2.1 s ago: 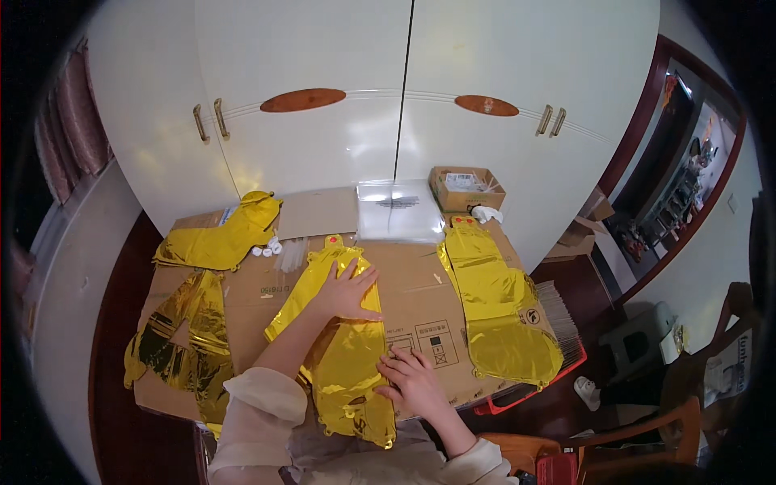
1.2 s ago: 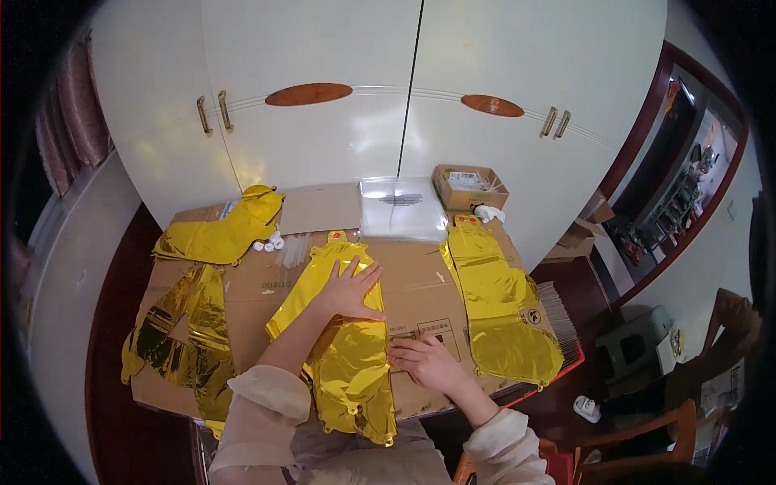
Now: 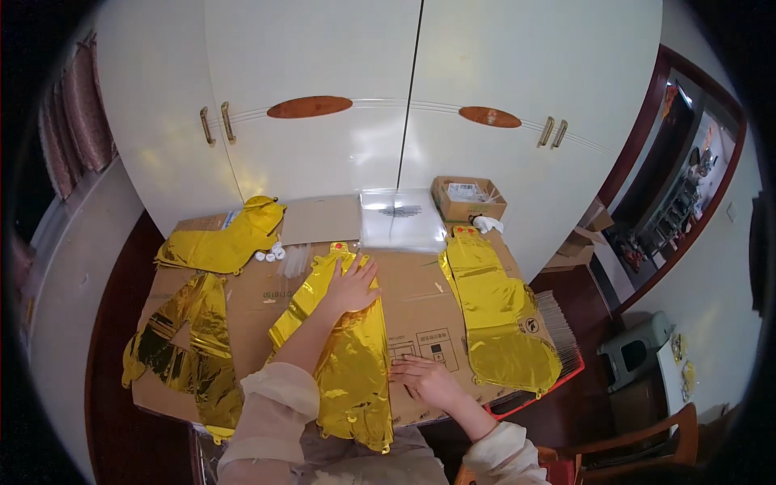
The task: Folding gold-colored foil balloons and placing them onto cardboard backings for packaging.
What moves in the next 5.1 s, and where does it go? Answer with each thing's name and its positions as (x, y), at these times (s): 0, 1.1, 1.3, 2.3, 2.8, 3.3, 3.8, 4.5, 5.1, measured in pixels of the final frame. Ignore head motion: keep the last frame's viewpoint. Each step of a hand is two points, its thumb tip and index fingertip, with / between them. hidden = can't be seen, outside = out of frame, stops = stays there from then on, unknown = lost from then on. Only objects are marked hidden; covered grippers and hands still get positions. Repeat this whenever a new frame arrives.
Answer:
gold foil letter balloon: (352, 342) (348, 343) (353, 347) (340, 350) (356, 354) (365, 351) (364, 347) stops
left hand: (379, 291)/(373, 263) (333, 353)/(326, 324) (338, 359)/(334, 332) (281, 391)/(260, 379) (336, 390)/(325, 387) (352, 363)/(345, 347) (340, 335)/(342, 302) (339, 331)/(337, 299) (339, 331)/(337, 287)
right hand: (406, 385)/(393, 378) (384, 341)/(392, 313) (386, 343)/(392, 315) (361, 359)/(355, 335) (346, 342)/(350, 327) (364, 346)/(361, 337) (366, 355)/(365, 350) stops

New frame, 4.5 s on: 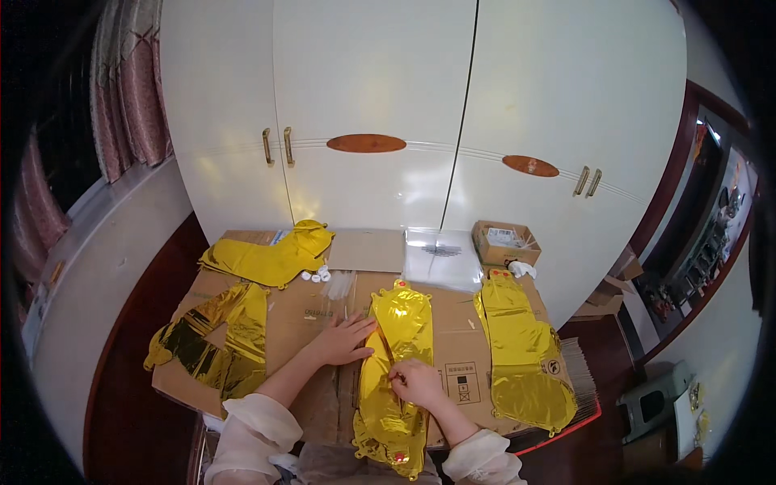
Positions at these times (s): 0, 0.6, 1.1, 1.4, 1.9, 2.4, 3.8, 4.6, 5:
left hand: (372, 354)/(374, 325) (372, 354)/(375, 314) (370, 361)/(377, 315) (371, 360)/(377, 315) (372, 360)/(378, 316) (373, 358)/(378, 315) (377, 354)/(374, 313) (373, 363)/(372, 328) (367, 372)/(361, 339)
right hand: (394, 379)/(394, 376) (394, 381)/(394, 377) (397, 381)/(394, 370) (372, 396)/(366, 372) (373, 410)/(365, 382) (373, 414)/(359, 402) (372, 417)/(354, 406) (379, 417)/(359, 406) (405, 334)/(407, 320)

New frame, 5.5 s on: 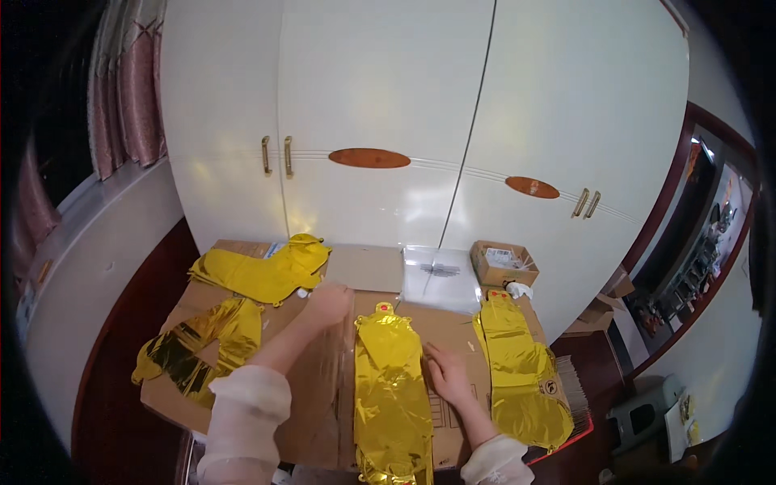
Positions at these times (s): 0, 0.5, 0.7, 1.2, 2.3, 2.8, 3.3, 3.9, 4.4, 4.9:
gold foil letter balloon: (392, 392) (392, 392) (392, 392) (392, 392) (392, 392) (393, 416) (394, 367) (390, 369) stops
grey cardboard backing sheet: (364, 268) (364, 266) (363, 264) (384, 340) (390, 376) (392, 377) (394, 376) (392, 377) (386, 380) (386, 380)
left hand: (348, 306)/(345, 303) (360, 286)/(357, 286) (361, 279)/(361, 278) (391, 382)/(386, 378) (378, 393)/(390, 378) (380, 394)/(393, 382) (364, 394)/(375, 377) (354, 374)/(358, 361) (406, 458)/(401, 417) (410, 456)/(405, 412)
right hand: (431, 360)/(430, 345) (435, 361)/(434, 349) (434, 361)/(432, 347) (433, 348)/(432, 335) (420, 391)/(416, 377) (438, 475)/(414, 457) (414, 363)/(415, 362) (407, 365)/(413, 351) (409, 363)/(416, 340) (404, 383)/(419, 333)

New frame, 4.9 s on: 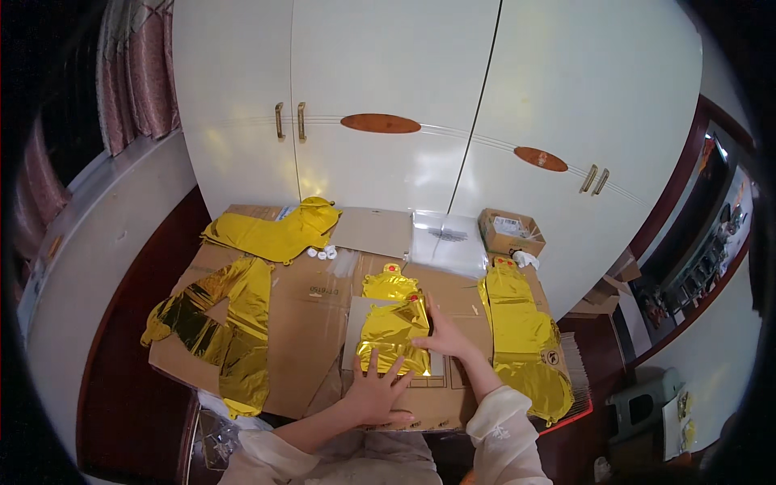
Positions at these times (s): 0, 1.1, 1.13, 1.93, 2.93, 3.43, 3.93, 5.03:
gold foil letter balloon: (393, 330) (395, 328) (394, 329) (392, 329) (390, 327) (391, 331) (391, 337) (395, 354)
left hand: (411, 417)/(409, 372) (412, 418)/(411, 374) (412, 419)/(411, 374) (414, 419)/(413, 374) (413, 421)/(409, 376) (415, 419)/(411, 375) (417, 424)/(413, 379) (419, 435)/(418, 389)
right hand: (409, 342)/(426, 293) (422, 315)/(429, 299) (423, 313)/(429, 299) (419, 305)/(425, 304) (381, 367)/(367, 349) (380, 317)/(372, 299) (382, 306)/(392, 305) (430, 441)/(429, 418)

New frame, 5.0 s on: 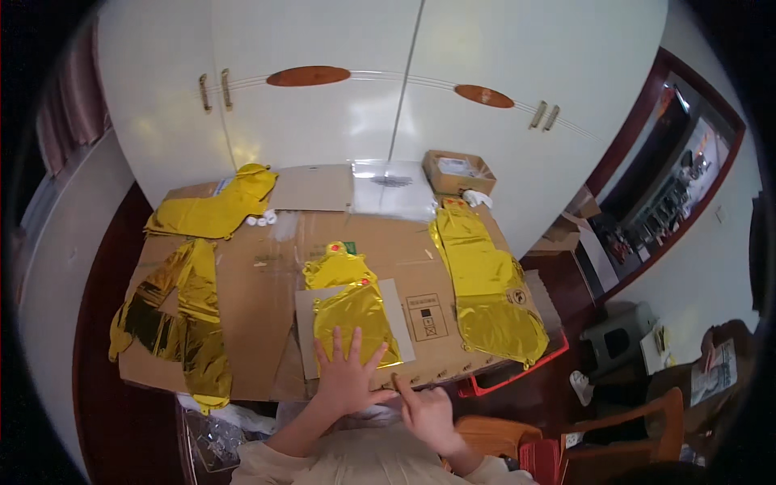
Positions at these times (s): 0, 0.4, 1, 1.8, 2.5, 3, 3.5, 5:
right hand: (405, 400)/(400, 376) (403, 389)/(400, 361) (404, 388)/(404, 362) (405, 380)/(402, 361) (407, 383)/(401, 367) (408, 385)/(399, 365) (408, 315)/(405, 292) (403, 392)/(398, 370)

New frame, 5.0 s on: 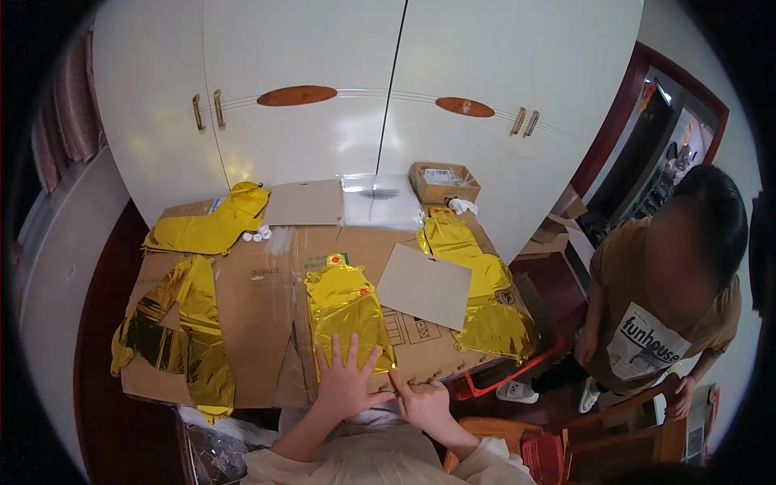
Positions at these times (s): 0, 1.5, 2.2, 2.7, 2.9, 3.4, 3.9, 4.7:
grey cardboard backing sheet: (426, 286) (426, 286) (426, 286) (426, 286) (426, 286) (426, 286) (414, 277) (355, 362)
left hand: (392, 397)/(377, 350) (349, 401)/(347, 384) (378, 402)/(366, 366) (383, 410)/(368, 366) (383, 409)/(368, 367) (385, 415)/(370, 374) (382, 406)/(360, 365) (345, 387)/(350, 363)
right hand: (401, 395)/(395, 373) (403, 382)/(401, 369) (392, 367)/(389, 359) (376, 335)/(367, 305) (376, 333)/(364, 295) (389, 335)/(385, 294) (437, 302)/(431, 285) (357, 410)/(347, 399)

